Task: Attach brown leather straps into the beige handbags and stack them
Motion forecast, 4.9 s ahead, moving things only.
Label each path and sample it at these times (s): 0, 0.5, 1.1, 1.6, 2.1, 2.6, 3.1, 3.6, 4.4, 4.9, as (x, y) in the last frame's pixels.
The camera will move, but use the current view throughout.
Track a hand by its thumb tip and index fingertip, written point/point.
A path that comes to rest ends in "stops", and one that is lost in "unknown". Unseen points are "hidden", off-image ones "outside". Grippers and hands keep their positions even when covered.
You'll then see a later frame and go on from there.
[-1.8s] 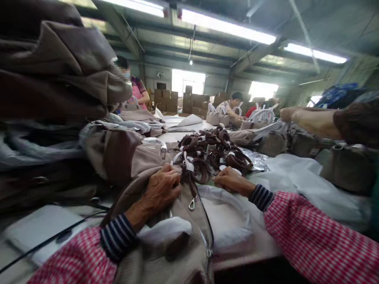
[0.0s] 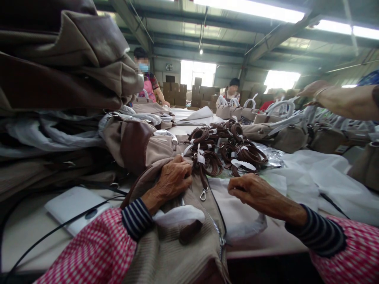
right hand: (231, 190)/(232, 199) (228, 192)/(232, 201) (209, 190)/(207, 194) (210, 191)/(206, 196) (203, 186)/(202, 190) (198, 182)/(197, 185) (197, 182)/(197, 185) (196, 181)/(196, 185) (192, 181)/(191, 180) (191, 181)/(194, 183)

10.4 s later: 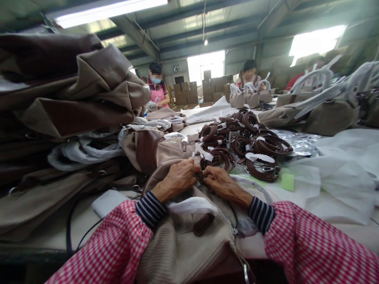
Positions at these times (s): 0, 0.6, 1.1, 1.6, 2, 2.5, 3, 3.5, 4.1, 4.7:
coiled brown leather strap with metal clips: (220, 160) (219, 160) (219, 161) (218, 160) (214, 159) (212, 159) (208, 159) (208, 159) (210, 159) (212, 159)
left hand: (194, 178)/(199, 175) (195, 179)/(196, 177) (195, 177)/(196, 178) (192, 177)/(196, 178) (191, 173)/(199, 172) (192, 173)/(198, 173) (193, 174)/(201, 173) (193, 174)/(199, 176) (192, 168)/(193, 170) (189, 158)/(188, 162)
right hand: (207, 180)/(205, 182) (207, 180)/(207, 181) (203, 181)/(204, 181) (201, 178)/(205, 182) (198, 176)/(200, 179) (198, 176)/(200, 179) (197, 178)/(201, 178) (197, 178)/(200, 177) (198, 179)/(202, 178) (205, 181)/(207, 179)

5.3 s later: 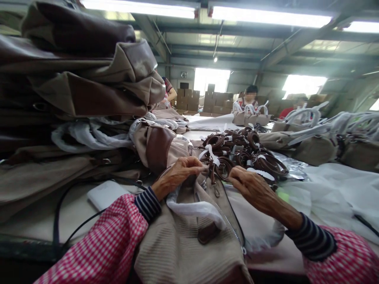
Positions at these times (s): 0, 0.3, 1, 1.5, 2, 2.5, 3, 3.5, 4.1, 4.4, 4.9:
beige ribbed handbag with wrapped handles: (191, 225) (192, 224) (192, 222) (191, 224) (193, 208) (194, 208) (198, 204) (195, 208) (196, 235) stops
left hand: (207, 169)/(202, 172) (204, 174)/(207, 172) (207, 174)/(203, 168) (207, 175)/(202, 170) (208, 177)/(203, 173) (206, 179)/(201, 175) (208, 179)/(202, 174) (207, 179)/(204, 171) (209, 192)/(208, 176) (216, 192)/(208, 183) (203, 184)/(201, 175)
right hand: (230, 177)/(232, 185) (215, 163)/(218, 169) (208, 168)/(208, 173) (205, 172)/(207, 175) (204, 175)/(207, 179) (204, 177)/(206, 179) (205, 178)/(207, 180) (203, 177)/(206, 181) (230, 171)/(227, 170) (226, 174)/(218, 167) (229, 167)/(224, 159)

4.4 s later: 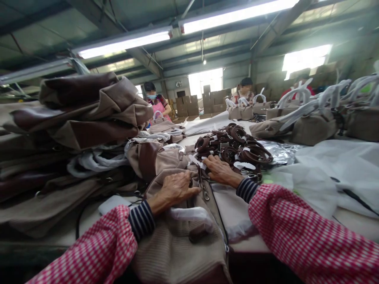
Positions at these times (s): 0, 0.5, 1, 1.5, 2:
beige ribbed handbag with wrapped handles: (182, 229) (178, 228) (178, 227) (180, 222) (183, 218)
coiled brown leather strap with metal clips: (209, 170) (211, 166) (213, 153) (199, 179) hidden
left hand: (199, 190)/(190, 183) (185, 185)/(182, 177) (185, 179)/(175, 171) (192, 176)/(179, 167) (195, 173)/(184, 166)
right hand: (213, 173)/(206, 167) (215, 165)/(211, 158) (223, 147)/(218, 142) (203, 185)/(203, 189) (191, 185)/(189, 184)

